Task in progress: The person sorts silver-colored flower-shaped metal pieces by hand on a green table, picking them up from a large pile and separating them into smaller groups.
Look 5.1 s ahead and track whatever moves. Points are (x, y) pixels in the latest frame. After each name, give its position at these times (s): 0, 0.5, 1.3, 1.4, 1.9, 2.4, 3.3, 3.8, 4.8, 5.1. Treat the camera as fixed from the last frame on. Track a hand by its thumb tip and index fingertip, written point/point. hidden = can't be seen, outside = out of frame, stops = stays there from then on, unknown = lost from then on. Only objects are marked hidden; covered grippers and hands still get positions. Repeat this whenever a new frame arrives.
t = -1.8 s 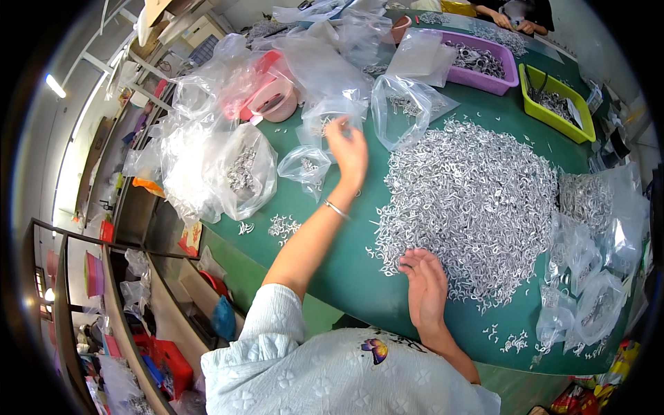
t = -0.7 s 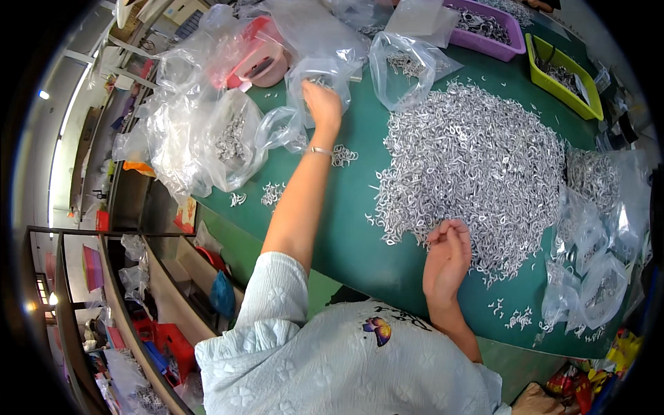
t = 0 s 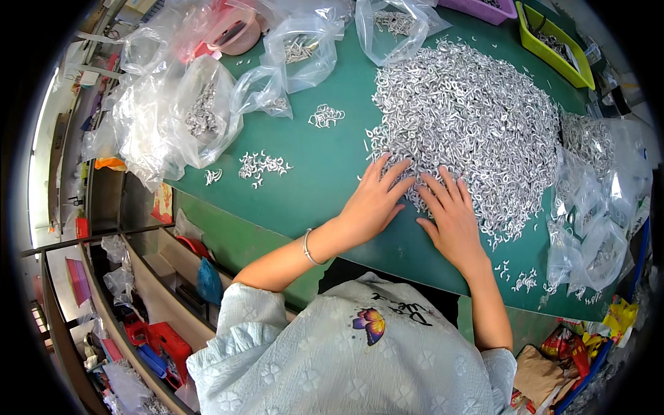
left hand: (397, 205)/(413, 179) (372, 172)/(382, 161) (412, 222)/(424, 210) (405, 221)/(417, 207) (404, 221)/(414, 206) (411, 234)/(420, 218) (402, 255)/(408, 244) (398, 253)/(404, 236) (406, 258)/(411, 239) (390, 246)/(396, 236)
right hand: (421, 220)/(420, 188) (447, 226)/(452, 210) (437, 239)/(440, 223) (441, 247)/(444, 231) (437, 254)/(444, 231) (431, 253)/(433, 230) (440, 240)/(431, 215) (440, 248)/(442, 232) (440, 256)/(444, 248) (442, 259)/(447, 251)

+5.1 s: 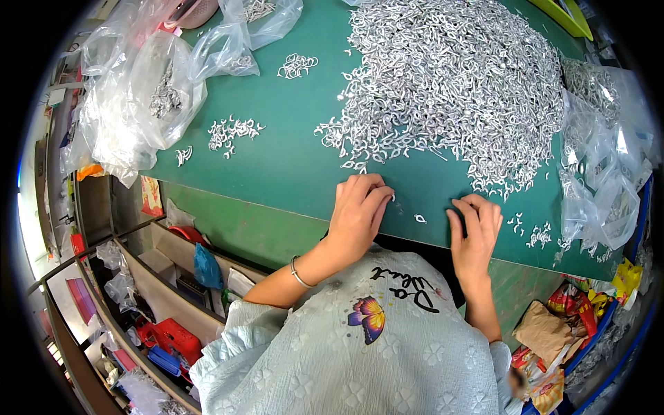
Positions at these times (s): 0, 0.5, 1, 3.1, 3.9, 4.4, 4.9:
cluster of small silver crescents: (538, 236) (538, 236) (538, 236) (533, 218) (541, 223) stops
left hand: (387, 203)/(392, 192) (384, 193)/(389, 184) (388, 195)/(396, 189) (384, 189)/(400, 183) (440, 173)/(459, 161) (449, 186)/(468, 171) (436, 207)/(456, 192)
right hand: (448, 215)/(452, 205) (427, 223)/(428, 210) (469, 235)/(471, 227) (523, 218)/(548, 203) (481, 204)/(501, 178) (494, 205)/(506, 182) (466, 235)/(480, 207)

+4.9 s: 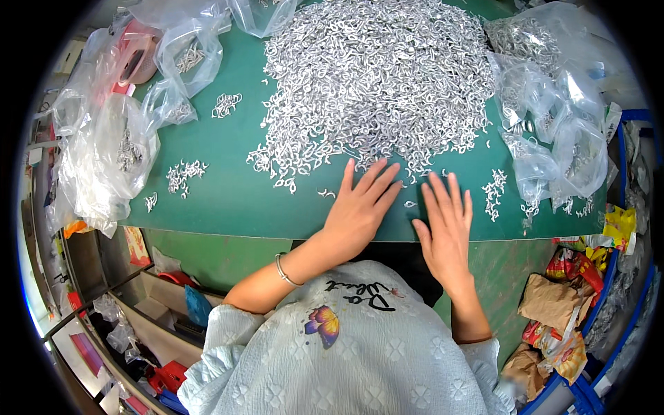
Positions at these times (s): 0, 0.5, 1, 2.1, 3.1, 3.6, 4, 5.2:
small bunch of curved silver pieces: hidden hidden hidden hidden (347, 211) (345, 210) hidden (328, 207)
bunch of leaf-shaped silver pieces: hidden hidden hidden hidden hidden (366, 194) (366, 199) (271, 224)
left hand: (375, 204)/(392, 185) (369, 219)/(387, 201) (341, 206)/(345, 186) (356, 219)/(353, 199) (351, 218)/(351, 203) (352, 222)/(358, 212) (338, 218)/(347, 207) (338, 219)/(338, 210)
right hand: (415, 224)/(421, 194) (435, 212)/(433, 185) (432, 219)/(430, 191) (417, 228)/(416, 200) (380, 242)/(395, 196) (384, 239)/(388, 199) (389, 241)/(395, 200) (381, 242)/(389, 203)

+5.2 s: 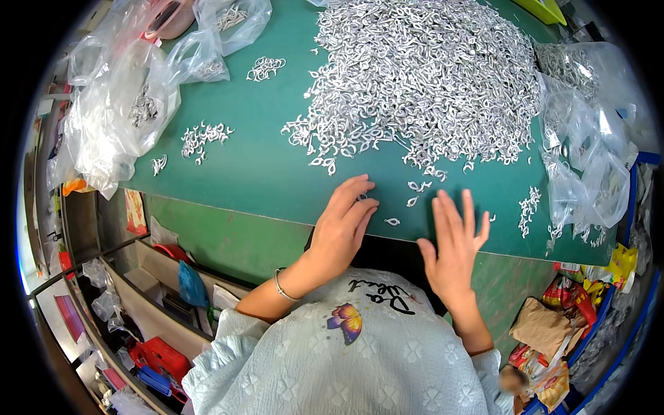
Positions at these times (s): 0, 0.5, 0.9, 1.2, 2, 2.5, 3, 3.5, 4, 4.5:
small bunch of curved silver pieces: (362, 197) hidden hidden hidden (269, 164) stops
bunch of leaf-shaped silver pieces: (412, 197) (412, 197) (412, 197) (412, 197) (412, 197) (412, 197) (412, 197) (412, 197) (358, 202) (345, 196)
left hand: (371, 212)/(374, 203) (336, 210)/(343, 202) (291, 185)/(296, 180) (277, 168)/(278, 160) (345, 207)/(348, 192) (286, 175)/(283, 159) (319, 196)/(326, 174) (321, 191)/(327, 170) (364, 222)/(357, 197) (317, 190)/(302, 168)
right hand: (411, 243)/(427, 203) (384, 248)/(399, 199) (371, 246)/(379, 198) (387, 237)/(394, 189) (394, 221)/(392, 184) (337, 236)/(342, 177) (352, 219)/(342, 173) (356, 218)/(338, 178) (372, 211)/(356, 176) (380, 209)/(372, 180)

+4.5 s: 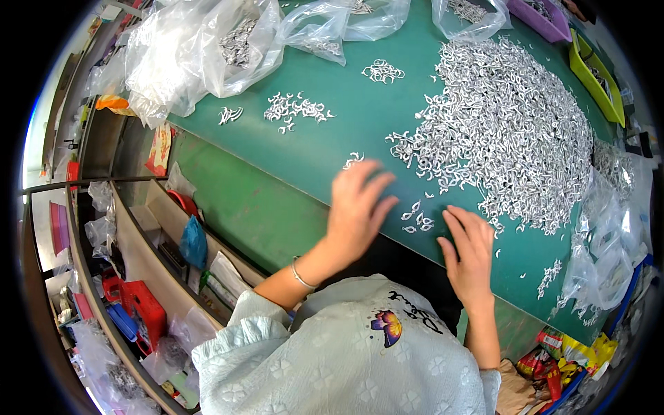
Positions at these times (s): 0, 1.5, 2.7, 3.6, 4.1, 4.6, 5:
left hand: (393, 203)/(391, 179) (407, 231)/(422, 212) (462, 242)/(487, 223) (455, 257)/(484, 243) (466, 256)/(499, 241) (466, 253)/(484, 241) (467, 247)/(482, 237)
right hand: (442, 239)/(447, 213) (489, 261)/(515, 243) (496, 275)/(515, 252) (497, 274)/(525, 252) (504, 252)/(522, 226) (491, 267)/(506, 241) (488, 278)/(502, 253)

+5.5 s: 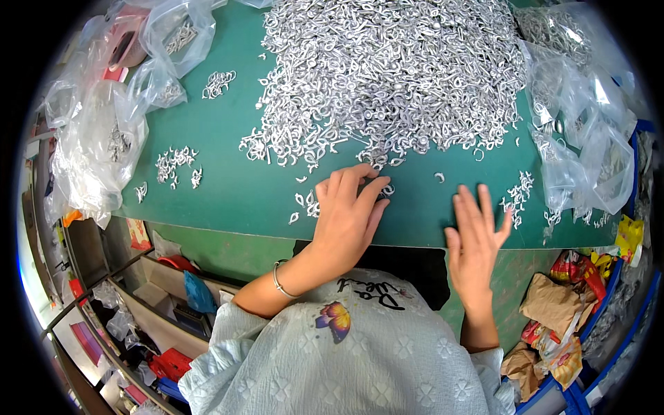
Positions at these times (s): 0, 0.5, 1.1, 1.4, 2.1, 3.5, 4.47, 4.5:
left hand: (380, 202)/(388, 183) (376, 208)/(385, 191) (375, 214)/(401, 188) (385, 218)/(410, 196) (401, 208)/(433, 179) (394, 221)/(406, 206) (392, 229)/(404, 216) (392, 229)/(403, 217)
right hand: (448, 228)/(458, 197) (401, 235)/(409, 190) (437, 228)/(449, 185) (434, 230)/(444, 191) (425, 242)/(434, 198) (453, 172)/(455, 157) (414, 171)/(416, 154) (413, 172)/(414, 157)

